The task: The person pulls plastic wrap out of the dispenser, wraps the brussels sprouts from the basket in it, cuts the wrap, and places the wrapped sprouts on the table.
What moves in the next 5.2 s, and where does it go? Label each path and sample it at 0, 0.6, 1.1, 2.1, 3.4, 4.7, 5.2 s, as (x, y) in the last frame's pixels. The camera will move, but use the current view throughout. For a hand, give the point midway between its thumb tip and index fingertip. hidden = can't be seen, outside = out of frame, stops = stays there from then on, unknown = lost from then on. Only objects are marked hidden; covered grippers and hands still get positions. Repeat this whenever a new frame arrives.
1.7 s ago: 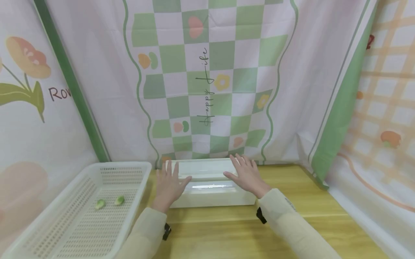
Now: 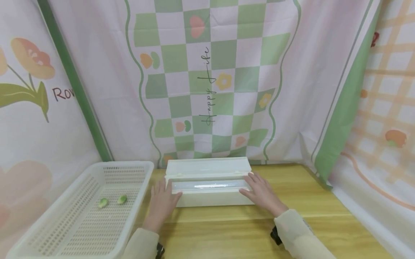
left hand: (184, 186) (184, 190) (182, 190) (181, 184) (178, 179) (173, 173) (170, 174)
right hand: (250, 183) (254, 189) (255, 186) (255, 180) (258, 174) (263, 171) (267, 171)

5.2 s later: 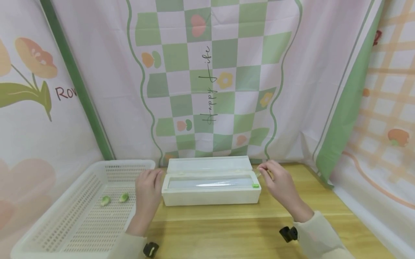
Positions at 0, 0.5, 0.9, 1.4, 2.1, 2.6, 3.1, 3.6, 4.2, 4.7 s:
clear plastic wrap: (211, 177) (210, 179) (210, 182) (210, 190) (211, 203) (211, 211) (210, 214) (211, 216) (211, 222) (211, 223)
left hand: (171, 172) (167, 175) (164, 180) (164, 192) (166, 213) (172, 224) (173, 228) (174, 235) (177, 245) (175, 249)
right hand: (268, 171) (271, 175) (272, 181) (275, 198) (277, 224) (272, 234) (267, 237) (271, 241) (269, 246) (265, 242)

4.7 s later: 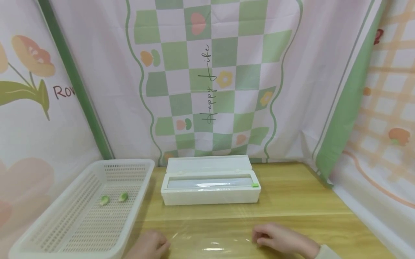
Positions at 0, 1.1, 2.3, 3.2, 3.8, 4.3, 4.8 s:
left hand: (175, 249) (178, 245) (178, 240) (186, 221) (165, 172) (145, 148) (136, 162)
right hand: (264, 242) (260, 239) (259, 231) stops

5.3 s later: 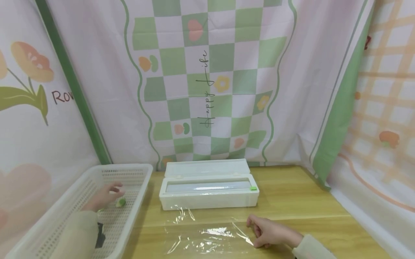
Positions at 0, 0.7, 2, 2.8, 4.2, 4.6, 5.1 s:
brussels sprout: (121, 203) (121, 202) (121, 189) (140, 168) (207, 211) (214, 226) (216, 232)
left hand: (132, 189) (131, 200) (130, 187) (148, 165) (217, 209) (224, 224) (227, 231)

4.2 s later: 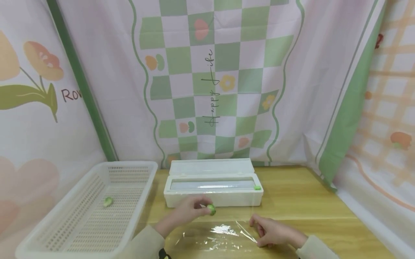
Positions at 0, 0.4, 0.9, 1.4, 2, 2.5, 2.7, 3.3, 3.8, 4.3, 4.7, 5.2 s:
brussels sprout: (211, 209) (218, 224) (220, 230) stops
left hand: (221, 208) (228, 222) (230, 230) (230, 226) (197, 241) (181, 250) (180, 247) (183, 225) (181, 226) (187, 228) (187, 229) (185, 231)
right hand: (262, 236) (261, 236) (262, 236) (262, 235) (266, 240) (270, 249) (270, 247) (269, 237) (265, 226) stops

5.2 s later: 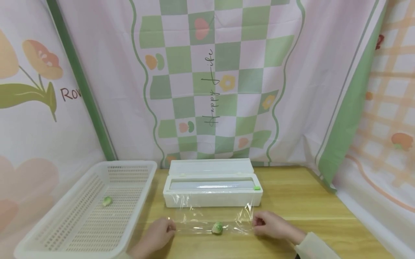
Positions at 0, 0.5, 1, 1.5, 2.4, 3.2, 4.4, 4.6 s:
clear plastic wrap: (213, 219) (214, 218) (214, 215) (213, 212) stops
brussels sprout: (217, 228) (217, 228) (218, 227) (217, 223) (217, 214) stops
left hand: (184, 231) (217, 228) (224, 230) (224, 225) (224, 216) (220, 212) stops
right hand: (262, 228) (243, 223) (230, 228) (228, 224) (229, 217) (232, 213) (230, 216) (230, 216)

